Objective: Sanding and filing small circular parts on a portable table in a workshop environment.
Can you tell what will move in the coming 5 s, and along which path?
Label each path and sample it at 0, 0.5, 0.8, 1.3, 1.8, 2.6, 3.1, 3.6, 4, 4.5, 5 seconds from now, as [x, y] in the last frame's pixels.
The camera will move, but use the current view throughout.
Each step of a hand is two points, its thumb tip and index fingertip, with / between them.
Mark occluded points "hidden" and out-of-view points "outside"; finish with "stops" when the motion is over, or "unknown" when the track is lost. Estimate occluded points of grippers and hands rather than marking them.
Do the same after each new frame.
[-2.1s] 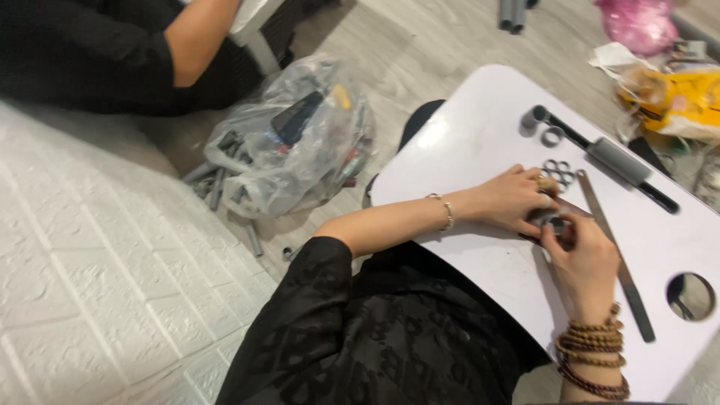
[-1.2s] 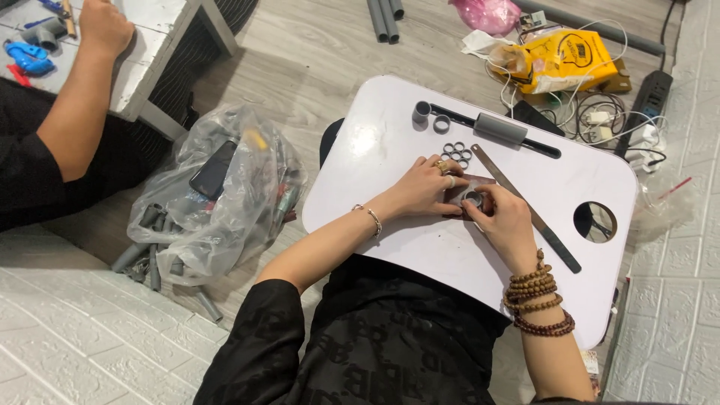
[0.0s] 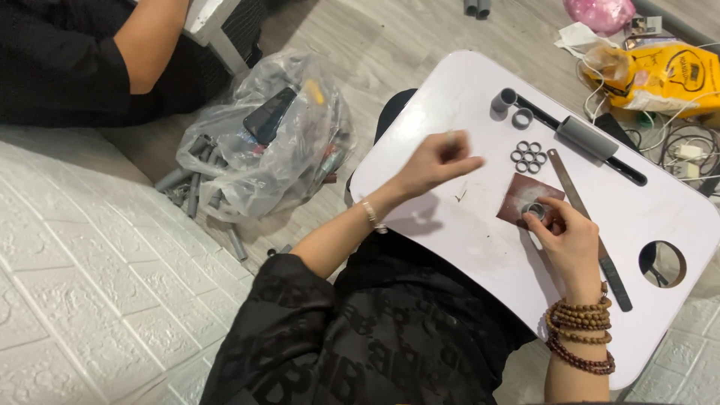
small gray plastic ring: [534, 211] [531, 228] stops
saw blade with black handle: [589, 227] [599, 219] [618, 202] [364, 120] [264, 130] [255, 79] [459, 132] [644, 180] [591, 178] [669, 137] [718, 150]
short gray PVC pipe: [587, 138] [587, 138] [586, 122] [561, 83] [515, 14] [515, 14] [460, 47] [442, 58] [434, 63] outside [625, 238]
left hand: [479, 165]/[457, 167] [441, 178]/[428, 191] [490, 242]/[500, 223] [396, 166]/[411, 172] [306, 119]/[331, 149] [304, 90]/[319, 119] [608, 157]/[642, 123] [472, 43]/[485, 25] [421, 55]/[426, 53] outside [614, 241]/[656, 210]
right hand: [527, 217]/[538, 203] [599, 259]/[609, 264] [585, 248]/[594, 227] [491, 253]/[505, 229] [490, 254]/[487, 242] [494, 252]/[490, 239] [543, 197]/[544, 174] [620, 232]/[605, 227] [600, 223]/[595, 217] [672, 213]/[657, 206] [684, 263]/[678, 241]

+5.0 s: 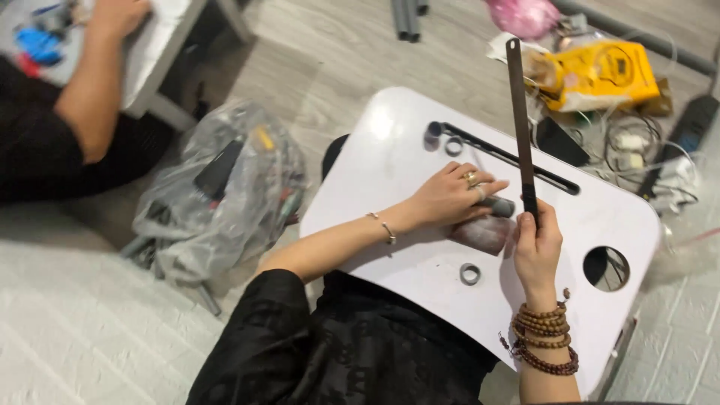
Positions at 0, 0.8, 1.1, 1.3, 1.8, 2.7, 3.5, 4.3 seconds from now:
saw blade with black handle: [522, 135] [238, 146] [183, 218] [179, 224] [151, 204] [122, 179] [118, 175] [103, 170]
short gray PVC pipe: [493, 206] [452, 196] [453, 184] stops
left hand: [490, 209]/[504, 182] [282, 177]/[300, 197] [224, 210]/[247, 230] [210, 218]/[233, 235] [174, 203]/[192, 208] [137, 183]/[156, 187] [133, 180]/[155, 184] [157, 173]/[164, 188]
right hand: [529, 213]/[522, 199] [429, 207]/[439, 176] [419, 202]/[426, 174] [419, 202]/[426, 173] [420, 200]/[427, 173] [425, 199]/[430, 172] stops

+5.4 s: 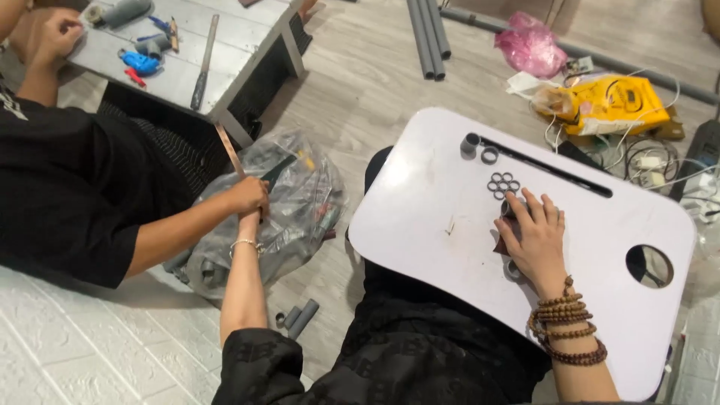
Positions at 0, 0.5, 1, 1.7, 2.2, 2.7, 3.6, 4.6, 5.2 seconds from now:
saw blade with black handle: [238, 169] [245, 145] [241, 165] [325, 133] [520, 162] [525, 175] [521, 171] [522, 164] [520, 173]
left hand: [274, 207]/[268, 216] [264, 188]/[265, 190] [252, 206]/[251, 206] [344, 180]/[353, 171] [477, 180]/[474, 162] [478, 187]/[479, 173] [479, 181]/[477, 175] [476, 179]/[476, 176] [474, 187]/[474, 177]
right hand: [495, 221]/[505, 194] [498, 215]/[509, 188] [497, 218]/[507, 191] [488, 214]/[502, 187] [496, 214]/[512, 191] [499, 212]/[514, 188] [501, 210]/[515, 186] [580, 203]/[581, 191] [552, 208]/[552, 201]

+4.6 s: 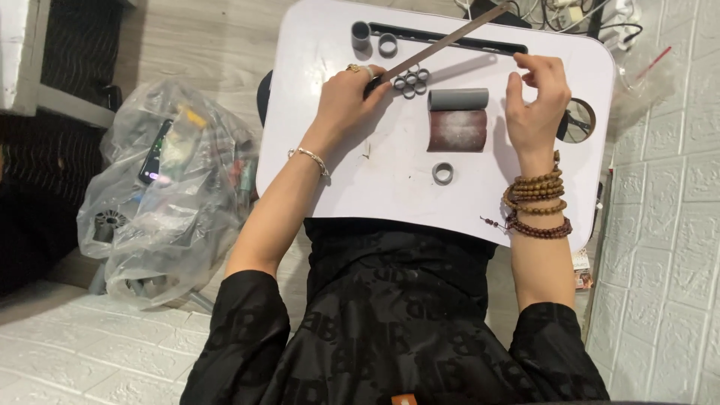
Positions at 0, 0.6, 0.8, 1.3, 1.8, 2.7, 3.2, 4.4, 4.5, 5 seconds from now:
saw blade with black handle: [436, 46] [439, 58] [437, 57] [417, 31] [424, 44] [418, 32] [415, 56] [426, 44] [426, 44] [404, 53]
worn reddish-brown sandpaper: [457, 130] [457, 130] [457, 130] [457, 130] [457, 130] [457, 130] [459, 133] [455, 111] [458, 101] [452, 100]
left hand: [387, 85]/[388, 80] [391, 93]/[388, 80] [390, 92]/[387, 79] [384, 74]/[384, 65] [383, 82]/[383, 73] [377, 85]/[377, 61] [380, 88]/[381, 74] [394, 78]/[405, 60] [408, 86]/[417, 58] [418, 95]/[428, 81]
right hand: [513, 76]/[512, 60] [485, 91]/[482, 81] [479, 93]/[476, 84] [481, 91]/[479, 80] [474, 98]/[472, 85] [496, 112]/[510, 122] [487, 114]/[496, 127] [487, 99]/[484, 109] [493, 92]/[490, 102] [488, 84]/[484, 96]

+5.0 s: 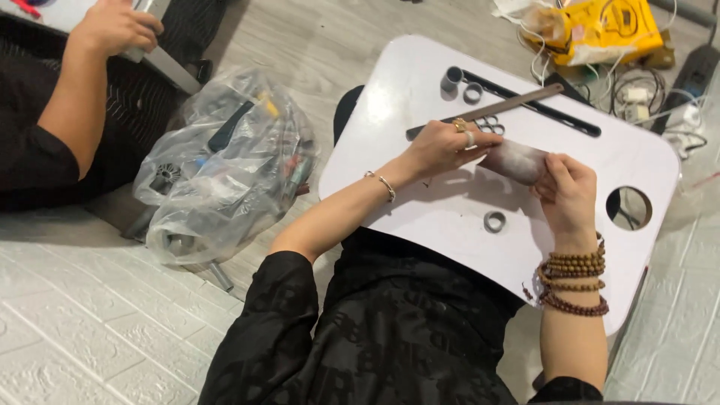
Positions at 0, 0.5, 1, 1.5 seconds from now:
saw blade with black handle: [485, 111] [481, 115] [498, 112] [483, 128]
short gray PVC pipe: [525, 167] [525, 167] [525, 167] [539, 196]
worn reddish-brown sandpaper: [514, 162] [517, 163] [493, 156] [460, 119]
left hand: [486, 149]/[500, 140] [482, 155]/[496, 142] [470, 146]/[480, 135] [440, 114]/[452, 109]
right hand: [551, 157]/[545, 167] [554, 159]/[552, 175] [541, 162]/[531, 172] [539, 168]/[525, 167]

